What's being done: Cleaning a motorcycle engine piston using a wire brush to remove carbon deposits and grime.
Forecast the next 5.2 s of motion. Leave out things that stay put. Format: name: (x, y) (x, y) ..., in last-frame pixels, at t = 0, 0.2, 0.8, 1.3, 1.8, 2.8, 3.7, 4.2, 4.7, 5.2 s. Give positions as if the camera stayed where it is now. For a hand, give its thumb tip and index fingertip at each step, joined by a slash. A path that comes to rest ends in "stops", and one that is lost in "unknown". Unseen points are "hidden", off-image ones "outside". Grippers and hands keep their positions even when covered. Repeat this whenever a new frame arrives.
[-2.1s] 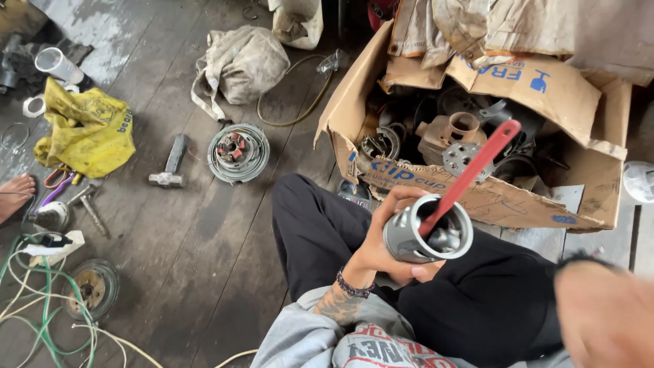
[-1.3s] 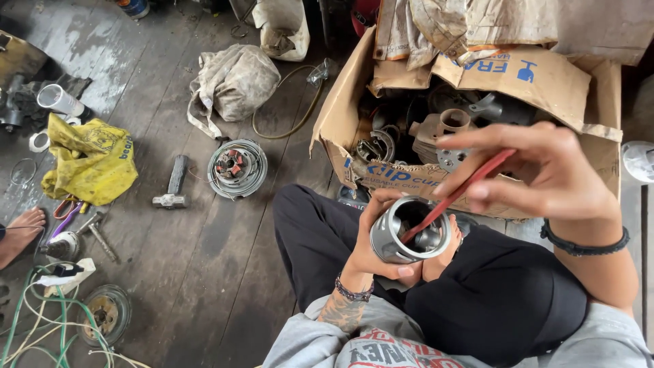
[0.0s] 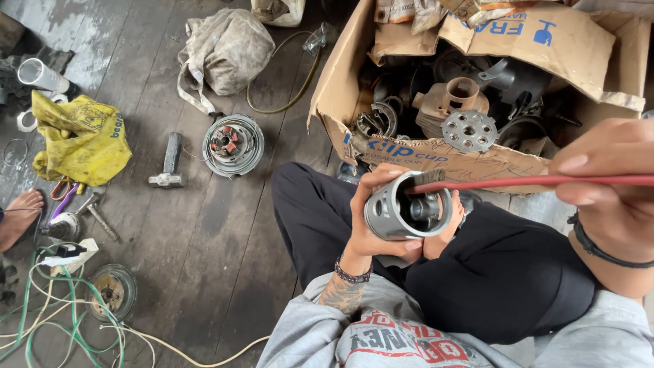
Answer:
silver metal piston: (408, 206) (417, 215) (410, 227) (410, 224) (416, 211) (415, 210) (421, 212) stops
red-handled wire brush: (531, 182) (491, 189) (513, 206) (532, 201) (542, 180) (485, 215) (525, 200) (486, 201) (539, 198) (513, 201)
left hand: (417, 244)/(398, 178) (423, 252)/(409, 184) (398, 263)/(417, 192) (400, 260)/(415, 189) (421, 249)/(409, 180) (421, 249)/(406, 178) (430, 248)/(412, 181) stops
right hand: (544, 181)/(559, 162) (484, 192)/(507, 171) (508, 216)/(535, 187) (523, 211)/(544, 176) (560, 151)/(567, 139) (489, 239)/(486, 213) (536, 191)/(527, 182) (498, 190)/(494, 184) (563, 180)/(548, 181) (525, 189)/(523, 190)

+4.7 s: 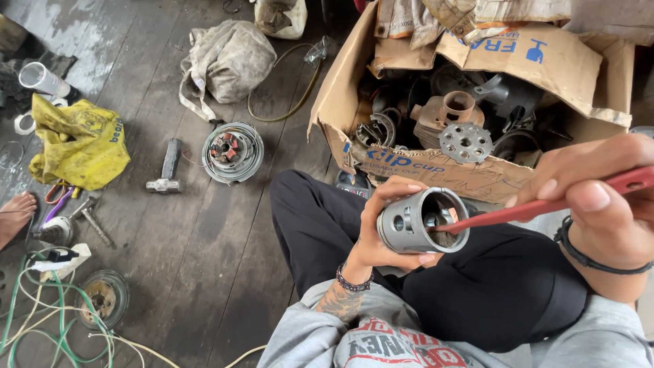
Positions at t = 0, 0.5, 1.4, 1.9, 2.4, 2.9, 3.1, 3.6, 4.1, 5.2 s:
silver metal piston: (423, 222) (424, 223) (424, 223) (422, 220) (416, 216) (414, 218) (413, 212) (418, 211) stops
red-handled wire brush: (540, 206) (514, 209) (509, 215) (529, 215) (530, 212) (525, 213) (485, 204) (518, 175) (483, 181) (522, 184)
left hand: (430, 255)/(417, 190) (432, 256)/(418, 192) (434, 257)/(418, 192) (430, 256)/(411, 188) (427, 251)/(406, 184) (394, 254)/(420, 193) (401, 249)/(418, 187) (413, 252)/(416, 182) (421, 247)/(408, 178) (426, 244)/(407, 177)
right hand: (563, 190)/(549, 190) (526, 198)/(524, 199) (530, 199)/(527, 202) (593, 187)/(569, 189) (594, 197)/(564, 194) (575, 200)/(554, 215) (496, 208)/(490, 207) (554, 137)/(533, 152) (505, 155)/(496, 164) (544, 169)/(532, 170)

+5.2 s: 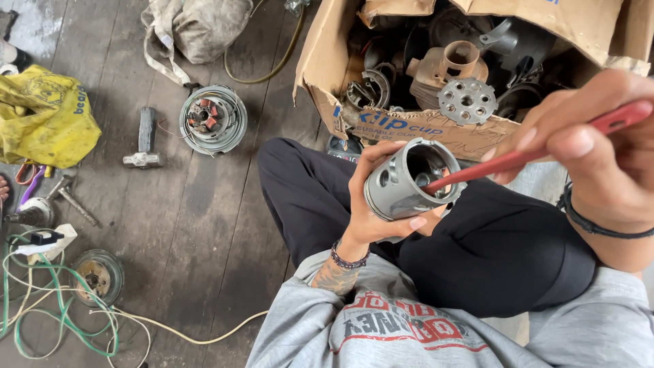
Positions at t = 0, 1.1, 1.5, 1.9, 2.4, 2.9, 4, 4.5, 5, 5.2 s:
silver metal piston: (412, 180) (415, 204) (409, 221) (405, 213) (400, 210) (405, 211) (388, 206) (392, 198) (402, 184) (405, 180)
red-handled wire brush: (531, 152) (494, 170) (514, 206) (519, 211) (538, 207) (542, 205) (538, 212) (536, 191) (532, 175) (528, 119)
left hand: (421, 220)/(400, 147) (422, 241)/(405, 166) (396, 259)/(408, 174) (391, 252)/(406, 173) (407, 245)/(386, 177) (415, 245)/(392, 182) (405, 242)/(370, 177) (408, 233)/(374, 170) (420, 221)/(384, 161) (423, 214)/(385, 157)
right hand: (559, 134)/(543, 135) (470, 192)/(498, 157) (482, 229)/(507, 205) (498, 241)/(516, 214) (587, 227)/(604, 219) (542, 255)/(575, 206) (601, 203)/(603, 219) (597, 200)/(608, 184) (607, 127)/(587, 147) (603, 40)/(552, 99)

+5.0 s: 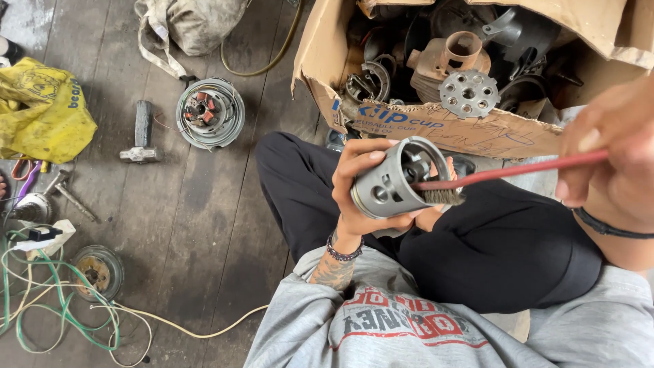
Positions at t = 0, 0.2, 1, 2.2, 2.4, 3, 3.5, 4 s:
silver metal piston: (400, 179) (402, 175) (401, 185) (405, 212) (403, 221) stops
red-handled wire brush: (531, 168) (527, 111) (532, 157) (537, 205) (533, 200) (512, 196) (513, 224) (510, 223)
left hand: (418, 216)/(381, 156) (421, 209)/(381, 153) (415, 221)/(377, 158) (416, 243)/(390, 179) (404, 256)/(388, 175) (383, 255)/(396, 179) stops
right hand: (608, 117)/(587, 138) (604, 27)/(552, 90) (581, 172)/(573, 144) (635, 221)/(592, 204) (617, 160)/(581, 178) (613, 200)/(574, 193) (625, 234)/(567, 230) (599, 244)/(576, 233)

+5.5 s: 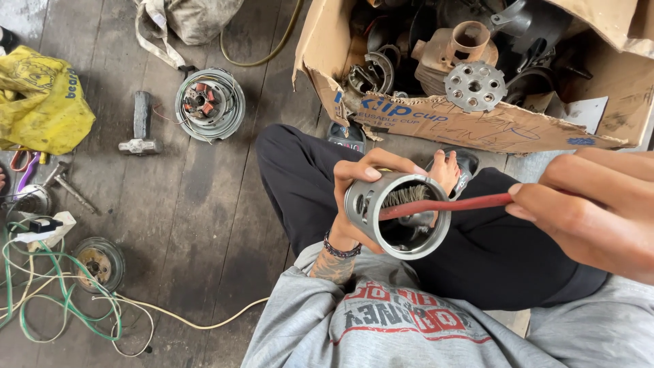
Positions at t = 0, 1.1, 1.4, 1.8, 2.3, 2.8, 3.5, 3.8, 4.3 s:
silver metal piston: (398, 214) (394, 205) (377, 199) (381, 206) (362, 197) (340, 186) (328, 190) (324, 186) (336, 177)
red-handled wire brush: (493, 201) (492, 205) (468, 210) (478, 207) (444, 190) (415, 160) (417, 156) (420, 147) (433, 160)
left hand: (401, 254)/(375, 178) (396, 245)/(364, 174) (393, 234)/(348, 172) (389, 241)/(363, 163) (360, 233)/(352, 158) (350, 224)/(317, 159) (345, 222)/(305, 164) (336, 221)/(304, 158) (356, 208)/(309, 156)
right hand: (511, 198)/(517, 193) (513, 208)/(510, 195) (493, 211)/(488, 196) (501, 210)/(496, 195) (463, 199)/(446, 192) (415, 179)/(409, 158) (425, 140)/(416, 160) (460, 141)/(445, 142) (435, 169)/(437, 146)

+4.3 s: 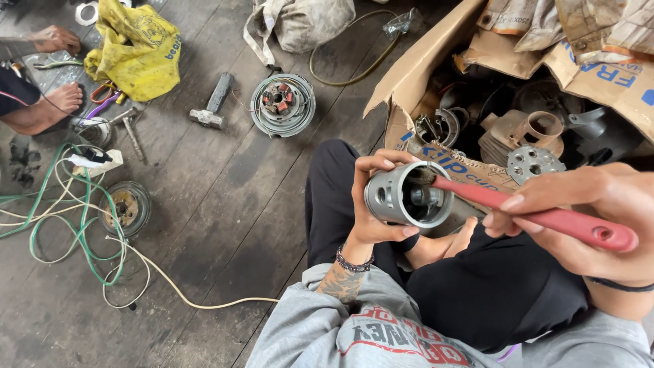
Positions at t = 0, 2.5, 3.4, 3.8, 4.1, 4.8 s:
silver metal piston: (409, 194) (418, 208) (427, 224) (433, 208) stops
red-handled wire brush: (517, 206) hidden (547, 251) (561, 222) (570, 215) (522, 213)
left hand: (417, 229)/(390, 167) (419, 241)/(405, 175) (415, 257)/(426, 187) (436, 243)/(419, 179) (441, 239)/(419, 186) (438, 241)/(420, 180)

